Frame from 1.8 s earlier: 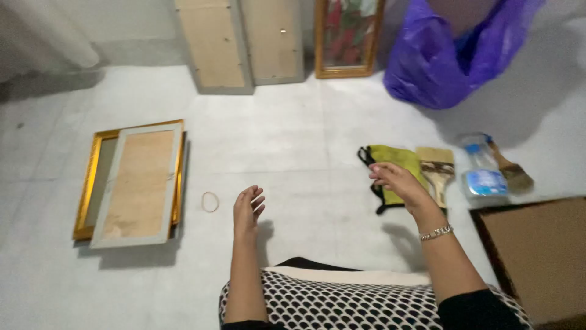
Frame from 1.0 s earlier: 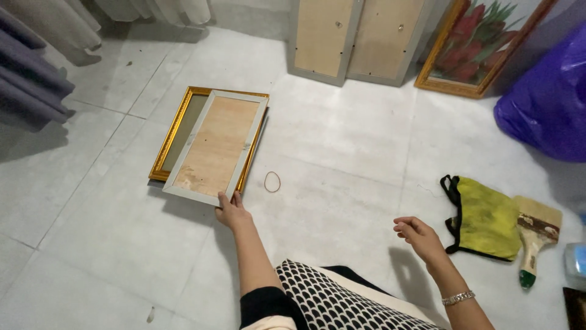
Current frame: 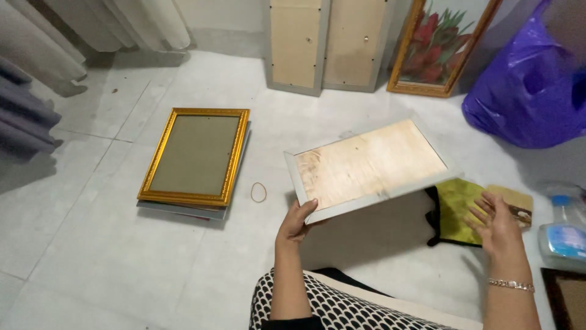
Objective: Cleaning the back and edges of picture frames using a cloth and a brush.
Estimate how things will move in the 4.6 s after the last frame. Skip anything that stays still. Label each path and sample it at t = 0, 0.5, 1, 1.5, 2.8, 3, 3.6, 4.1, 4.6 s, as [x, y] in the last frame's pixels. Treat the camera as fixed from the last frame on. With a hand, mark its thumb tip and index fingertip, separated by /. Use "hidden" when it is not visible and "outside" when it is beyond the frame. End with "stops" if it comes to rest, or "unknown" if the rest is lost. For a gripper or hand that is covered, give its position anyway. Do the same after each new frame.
narrow gold picture frame with grey-edged wooden back: [368, 168] [385, 213] [381, 205] [360, 206] [356, 191] [370, 196] [379, 201] [377, 203] [370, 210]
left hand: [315, 204]/[317, 196] [326, 221]/[319, 205] [321, 208]/[305, 199] [289, 192]/[295, 194] [277, 201]/[283, 192] [294, 209]/[295, 185] [306, 200]/[306, 194] [307, 196]/[301, 180] [304, 217]/[294, 195]
right hand: [499, 196]/[483, 193] [439, 214]/[451, 215] [432, 212]/[456, 203] [423, 228]/[423, 207] [422, 209]/[425, 203] [444, 201]/[443, 214] [454, 199]/[448, 203] [468, 203]/[453, 197] [434, 232]/[439, 218]

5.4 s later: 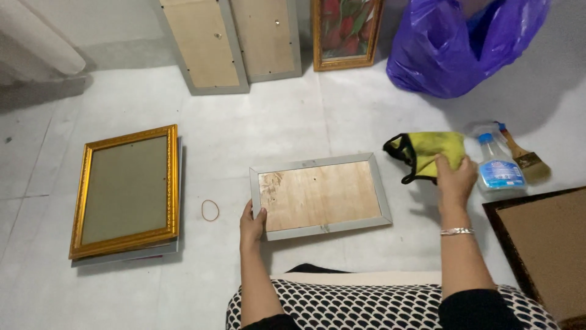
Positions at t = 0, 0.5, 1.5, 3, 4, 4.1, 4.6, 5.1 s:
narrow gold picture frame with grey-edged wooden back: [319, 195] [322, 194] [334, 193] [337, 195] [337, 199] [337, 198] [343, 196] [345, 194]
yellow-green cloth with black trim: [430, 153] [453, 186] [414, 197] [290, 235] [387, 201] [387, 197] [327, 207] [320, 183]
left hand: [264, 209]/[254, 200] [267, 208]/[256, 196] [275, 214]/[273, 204] [271, 220]/[274, 218] [285, 222]/[276, 211] [284, 218]/[277, 211] [289, 214]/[279, 199] [288, 213]/[281, 194]
right hand: [435, 159]/[446, 161] [475, 181]/[497, 163] [385, 205]/[394, 186] [281, 259]/[280, 221] [367, 211]/[385, 188] [382, 205]/[390, 184] [308, 231]/[312, 198] [316, 187]/[303, 179]

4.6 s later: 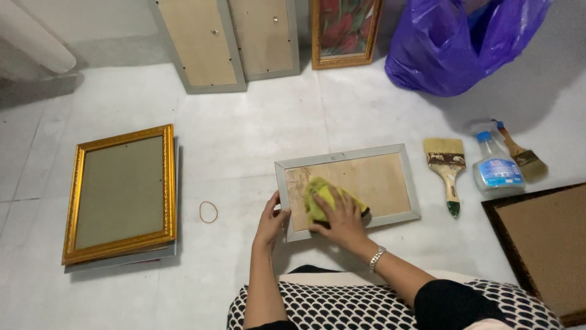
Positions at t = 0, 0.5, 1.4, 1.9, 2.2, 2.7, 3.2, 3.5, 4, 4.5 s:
narrow gold picture frame with grey-edged wooden back: [346, 191] [349, 189] [347, 195] [344, 202] [343, 201] [346, 198] [346, 198] [346, 198] [344, 199] [334, 197]
yellow-green cloth with black trim: [330, 202] [324, 178] [335, 192] [380, 175] [378, 168] [293, 178] [328, 229] [400, 199] [406, 184] [396, 190]
left hand: [290, 209]/[280, 193] [289, 208]/[283, 189] [289, 211]/[283, 192] [284, 219]/[281, 201] [285, 219]/[280, 199] [252, 194]/[278, 199] [245, 193]/[273, 196] [257, 190]/[274, 197] [287, 207]/[280, 197] [274, 202]/[268, 194]
right hand: [310, 226]/[314, 193] [318, 181]/[306, 174] [340, 208]/[327, 182] [367, 184]/[386, 165] [379, 182]/[383, 162] [299, 193]/[291, 171] [335, 230]/[321, 228] [414, 208]/[404, 190] [413, 195]/[415, 175] [406, 199]/[399, 180]

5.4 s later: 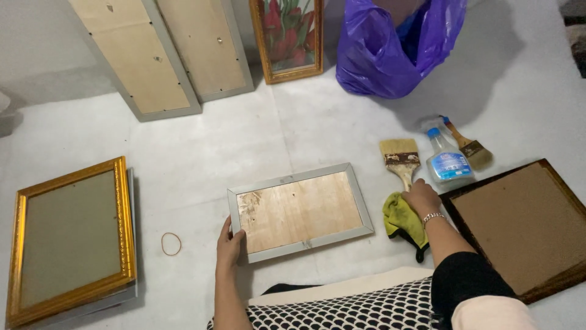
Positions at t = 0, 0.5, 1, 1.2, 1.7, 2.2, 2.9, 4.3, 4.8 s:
wide brush with cream, green-tipped handle: [402, 164] [402, 150] [398, 164] stops
brown brush with red-tipped handle: [467, 145] [467, 145] [467, 145] [461, 138] [468, 150] [441, 130] [290, 234] [383, 181] [362, 163]
left hand: [243, 229]/[231, 215] [246, 229]/[233, 216] [251, 230]/[229, 219] [250, 229]/[226, 222] [251, 225]/[230, 218] [248, 229]/[226, 221] [242, 232]/[237, 234] [244, 227]/[238, 228] [247, 228]/[240, 228]
right hand: [402, 193]/[417, 189] [419, 167]/[430, 165] [420, 163]/[423, 164] [458, 145]/[456, 144] [463, 150]/[467, 151] [443, 124]/[443, 124] [285, 238]/[292, 234] [367, 188]/[387, 189] [356, 175]/[352, 165]

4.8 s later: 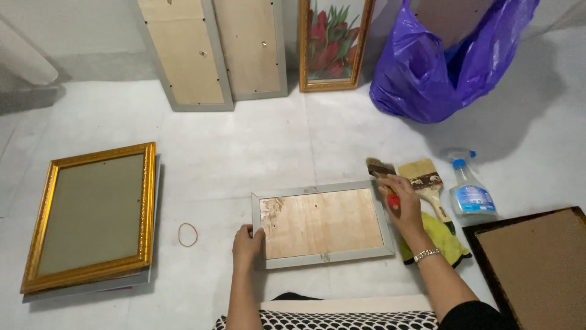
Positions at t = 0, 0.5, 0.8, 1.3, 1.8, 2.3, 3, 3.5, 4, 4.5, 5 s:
brown brush with red-tipped handle: [387, 182] [380, 184] [379, 181] [362, 187] [297, 207] [322, 200] [274, 206] [306, 251] [421, 220] [417, 198] [423, 191]
left hand: [262, 231]/[254, 230] [261, 231]/[252, 230] [260, 230]/[251, 230] [262, 233]/[254, 229] [264, 235]/[257, 230] [263, 236]/[258, 231] [254, 221]/[261, 225] [243, 213]/[259, 217] [262, 225]/[256, 217] [266, 226]/[257, 217] [259, 220]/[254, 220]
right hand: [381, 194]/[378, 183] [374, 186]/[376, 182] [371, 180]/[380, 185] [362, 182]/[362, 182] [287, 203]/[294, 205] [312, 198]/[315, 197] [271, 209]/[276, 199] [304, 258]/[307, 250] [414, 224]/[416, 221] [411, 204]/[409, 195] [415, 196]/[417, 188]

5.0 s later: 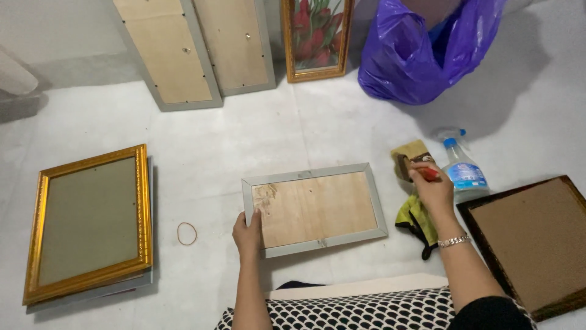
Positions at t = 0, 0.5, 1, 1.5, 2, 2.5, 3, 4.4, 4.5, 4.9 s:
narrow gold picture frame with grey-edged wooden back: [312, 209] [308, 208] [310, 208] [310, 211] [313, 207] [310, 203] [315, 203] [310, 196] [310, 195] [314, 186]
brown brush with red-tipped handle: [417, 170] [411, 185] [406, 204] [400, 200] stops
left hand: [258, 211]/[253, 213] [253, 210]/[254, 217] [251, 213]/[255, 217] [251, 216]/[255, 218] [261, 214]/[255, 214] [256, 213]/[249, 214] [255, 213]/[244, 208] [248, 218]/[248, 210] [248, 217]/[244, 203] [257, 213]/[258, 213]
right hand: [410, 175]/[411, 168] [412, 169]/[415, 174] [404, 180]/[414, 168] [367, 211]/[370, 199] [368, 211]/[375, 199] [370, 198]/[376, 188] [377, 194]/[382, 184] [390, 191]/[382, 183] [387, 201]/[379, 183] [376, 189]/[383, 186]

